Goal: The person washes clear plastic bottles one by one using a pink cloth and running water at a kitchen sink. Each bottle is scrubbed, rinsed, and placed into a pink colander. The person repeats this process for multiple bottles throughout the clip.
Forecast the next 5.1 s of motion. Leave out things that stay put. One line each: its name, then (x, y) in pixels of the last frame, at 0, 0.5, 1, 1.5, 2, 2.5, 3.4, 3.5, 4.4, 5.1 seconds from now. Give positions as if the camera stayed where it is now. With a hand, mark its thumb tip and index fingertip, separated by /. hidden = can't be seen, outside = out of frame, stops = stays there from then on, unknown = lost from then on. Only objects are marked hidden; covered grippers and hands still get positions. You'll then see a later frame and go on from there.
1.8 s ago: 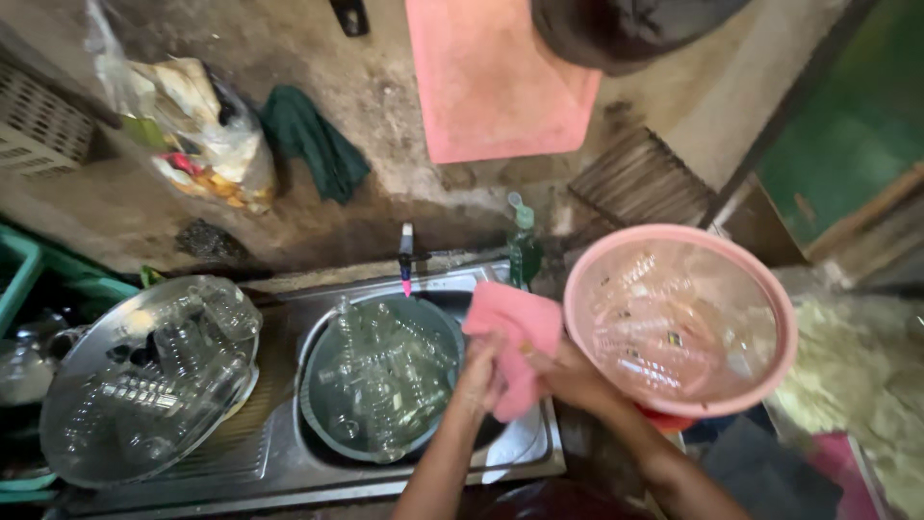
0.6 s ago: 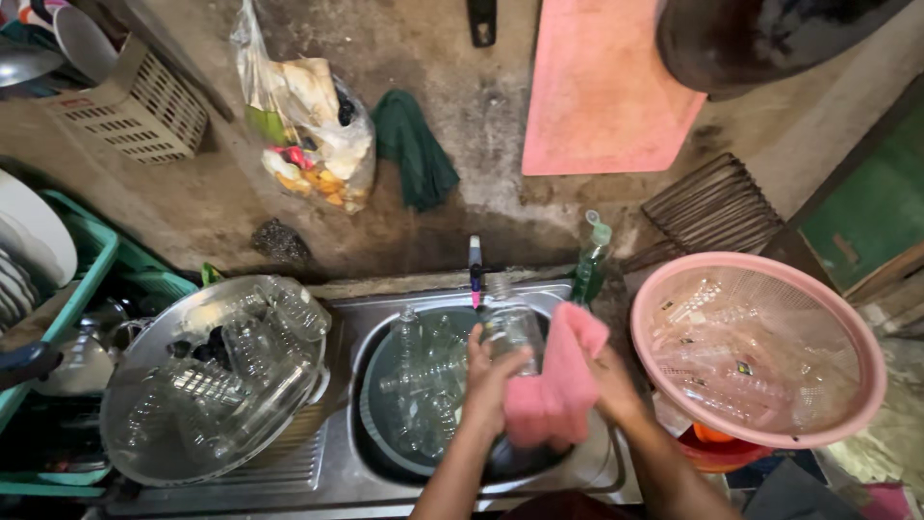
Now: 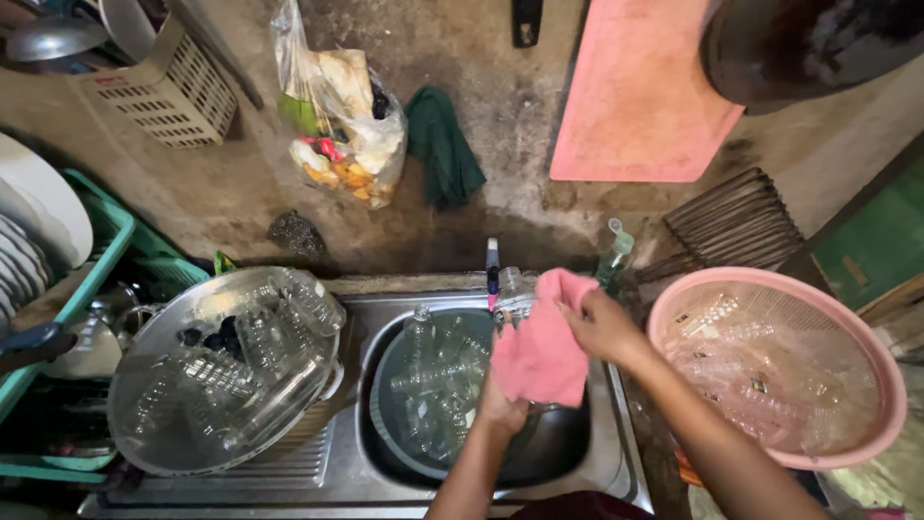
pink cloth: (543, 347) (541, 300) (543, 300) (574, 306) (573, 294) (509, 352) (516, 321) (526, 312) (516, 397) (556, 390)
clear plastic bottle: (520, 325) (557, 368) (563, 371) (569, 385) (573, 373) (494, 344) (536, 372) (535, 363) (443, 375) hidden
left hand: (504, 329)/(526, 317) (528, 332)/(527, 306) (537, 339)/(523, 310) (551, 353)/(557, 342) (579, 372)/(553, 319) (464, 302)/(512, 310) (507, 340)/(519, 328) (511, 340)/(515, 325) (458, 373)/(422, 365) (526, 369)/(494, 335)
right hand: (559, 305)/(570, 313) (542, 308)/(536, 277) (534, 329)/(543, 277) (572, 287)/(563, 291) (596, 272)/(567, 276) (508, 385)/(501, 353) (524, 311)/(516, 284) (535, 300)/(515, 291) (506, 379)/(502, 373) (550, 372)/(545, 366)

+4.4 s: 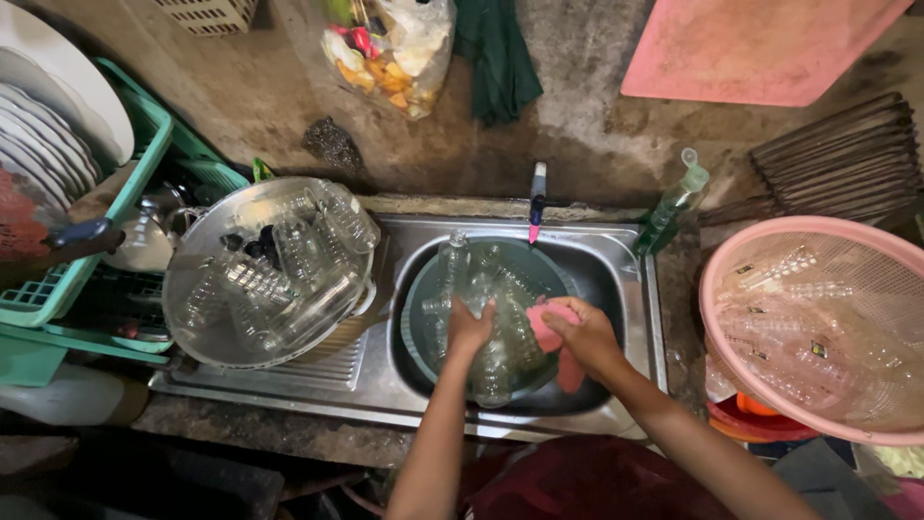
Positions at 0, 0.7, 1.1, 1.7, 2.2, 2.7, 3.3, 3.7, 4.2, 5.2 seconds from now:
pink cloth: (554, 335) (597, 331) (676, 349) (845, 345) (821, 332) (834, 357) (897, 301) (757, 349) (600, 339) (553, 276)
clear plastic bottle: hidden hidden hidden (820, 328) (787, 339) (777, 330) (848, 358) (713, 272) (593, 293) (536, 350)
left hand: (493, 304)/(457, 292) (568, 307)/(536, 269) (670, 343)/(658, 303) (794, 361)/(785, 325) (803, 362)/(799, 336) (798, 359)/(815, 342) (878, 340)/(834, 277) (703, 261)/(717, 263) (599, 306)/(582, 274) (533, 348)/(568, 332)
right hand: (546, 315)/(541, 309) (594, 312)/(588, 306) (680, 330)/(673, 323) (834, 344)/(840, 331) (808, 342)/(806, 332) (788, 348)/(784, 336) (898, 282)/(897, 258) (759, 354)/(787, 297) (624, 327)/(639, 285) (550, 251)/(537, 255)

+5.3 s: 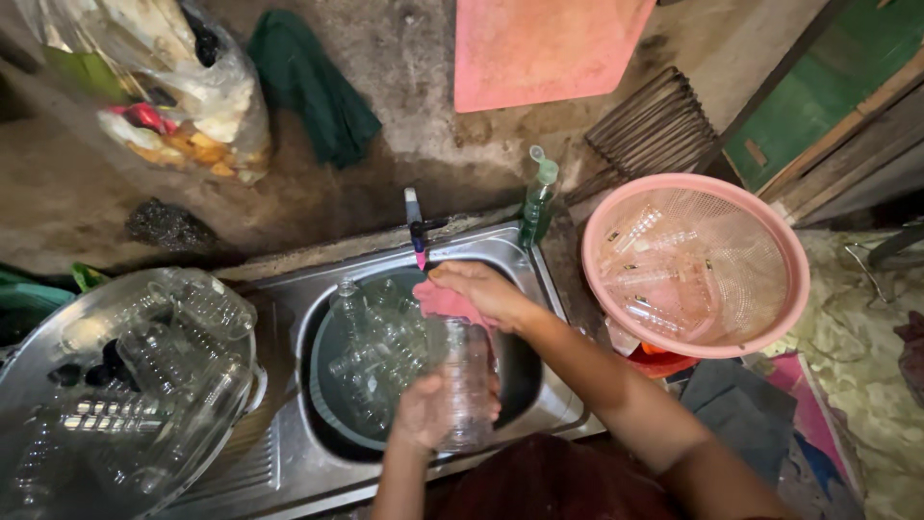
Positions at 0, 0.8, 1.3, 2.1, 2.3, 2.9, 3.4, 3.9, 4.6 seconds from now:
pink cloth: (449, 300) (450, 293) (395, 358) (417, 311) (427, 299) (398, 343) (375, 368) (341, 390) (423, 398)
clear plastic bottle: (459, 378) (455, 370) (376, 320) (424, 372) (440, 376) (380, 353) (351, 344) (324, 355) (378, 346)
left hand: (439, 382)/(474, 347) (474, 366)/(441, 316) (359, 325)/(394, 313) (379, 343)/(424, 331) (398, 343)/(435, 333) (373, 332)/(374, 311) (326, 344)/(366, 332) (308, 353)/(350, 338) (351, 350)/(368, 339)
right hand: (437, 276)/(425, 283) (456, 263)/(445, 275) (393, 392)/(378, 345) (402, 297)/(398, 261) (413, 277)/(401, 279) (399, 321)/(391, 291) (381, 368)/(368, 338) (355, 408)/(327, 380) (394, 385)/(396, 358)

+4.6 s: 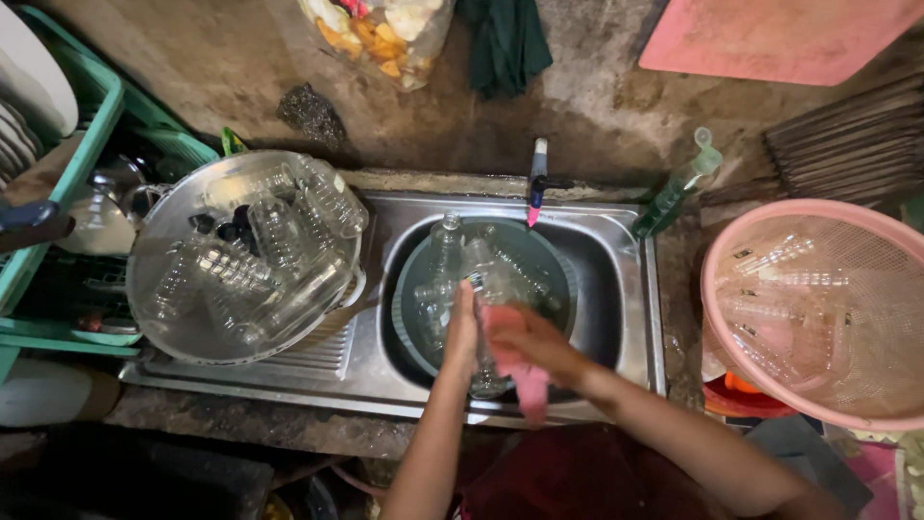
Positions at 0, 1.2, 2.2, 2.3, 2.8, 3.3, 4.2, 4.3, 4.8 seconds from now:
pink cloth: (515, 354) (570, 332) (838, 337) (831, 340) (763, 343) (767, 342) (747, 259) (714, 271) (632, 306)
clear plastic bottle: hidden hidden hidden hidden (766, 329) (779, 326) (731, 322) (690, 318) (620, 351)
left hand: (463, 284)/(476, 279) (495, 324)/(474, 300) (760, 378)/(760, 336) (773, 382)/(771, 339) (760, 370)/(753, 331) (755, 352)/(739, 333) (718, 311)/(684, 280) (680, 308)/(655, 282) (603, 322)/(630, 329)
right hand: (496, 331)/(499, 307) (562, 312)/(566, 318) (828, 333)/(826, 325) (823, 341)/(818, 336) (759, 371)/(776, 322) (774, 350)/(776, 316) (744, 243)/(724, 227) (715, 247)/(691, 249) (622, 305)/(601, 288)

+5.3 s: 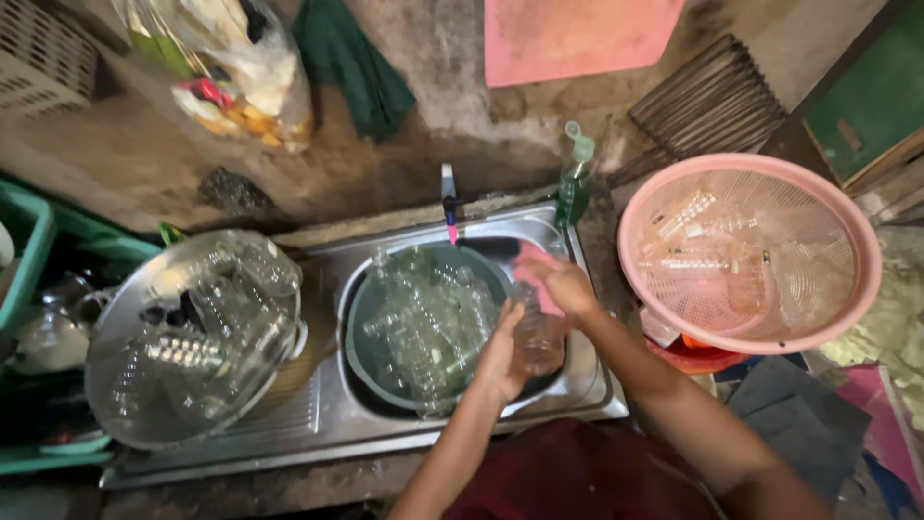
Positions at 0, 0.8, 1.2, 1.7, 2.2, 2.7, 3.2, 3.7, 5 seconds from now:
pink cloth: (539, 277) (548, 230) (525, 246) (461, 325) (489, 269) (493, 232) (507, 251) (439, 312) (504, 321)
clear plastic bottle: (537, 329) (536, 298) (525, 320) (467, 278) (462, 287) (500, 309) (503, 323) (437, 291) (371, 357)
left hand: (516, 312)/(531, 304) (500, 297)/(538, 283) (544, 324)/(509, 269) (449, 280)/(481, 263) (434, 272)/(467, 267) (461, 283)/(519, 295) (521, 311)/(491, 270) (418, 286)/(454, 278) (382, 345)/(350, 350)
right hand: (523, 269)/(514, 268) (538, 209)/(519, 213) (519, 205)/(508, 220) (474, 350)/(462, 322) (473, 289)/(475, 278) (471, 231)/(462, 215) (505, 217)/(495, 219) (439, 328)/(443, 301) (486, 330)/(483, 323)

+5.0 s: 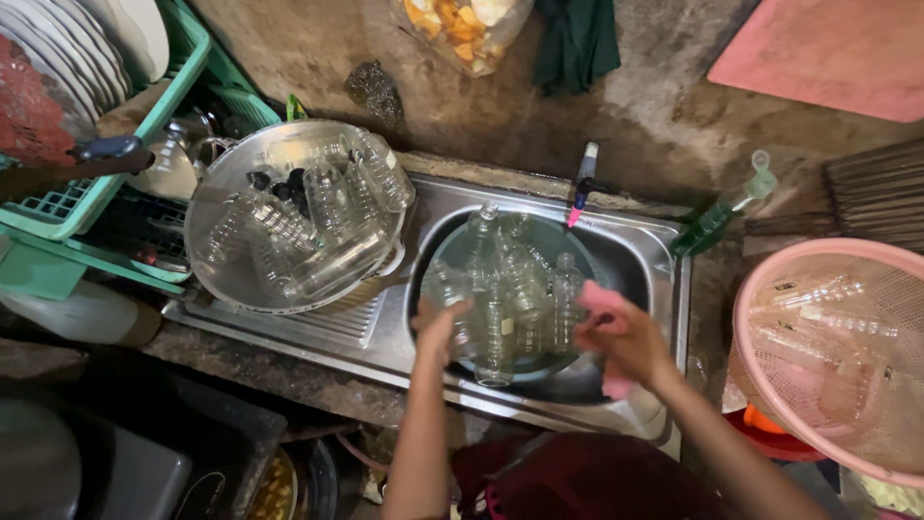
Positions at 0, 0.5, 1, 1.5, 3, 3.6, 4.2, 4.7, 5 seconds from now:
pink cloth: (608, 332) (610, 334) (618, 338) (737, 374) outside (843, 392) (875, 394) (894, 400) (890, 397)
clear plastic bottle: (452, 309) (453, 297) (454, 286) stops
pink plastic colander: (855, 358) (855, 358) (855, 358) (855, 358) (875, 392) (727, 352) (736, 349) (724, 345) (721, 345)
clear plastic bottle: (797, 347) (797, 347) (797, 347) (797, 347) (797, 347) (797, 347) (797, 347) (673, 373) (673, 370)
left hand: (469, 303)/(431, 294) (446, 295)/(430, 289) (482, 276)/(464, 260) (689, 364)/(683, 340) (742, 402)/(738, 392) (638, 387)/(633, 378) (713, 367)/(705, 337) (692, 351)/(668, 333) (694, 349)/(669, 336)
right hand: (585, 333)/(584, 325) (595, 332)/(589, 303) (602, 329)/(601, 302) (731, 359)/(735, 336) outside (830, 376)/(828, 356) (876, 374)/(883, 371) (915, 382)/outside (900, 391)/(891, 365)

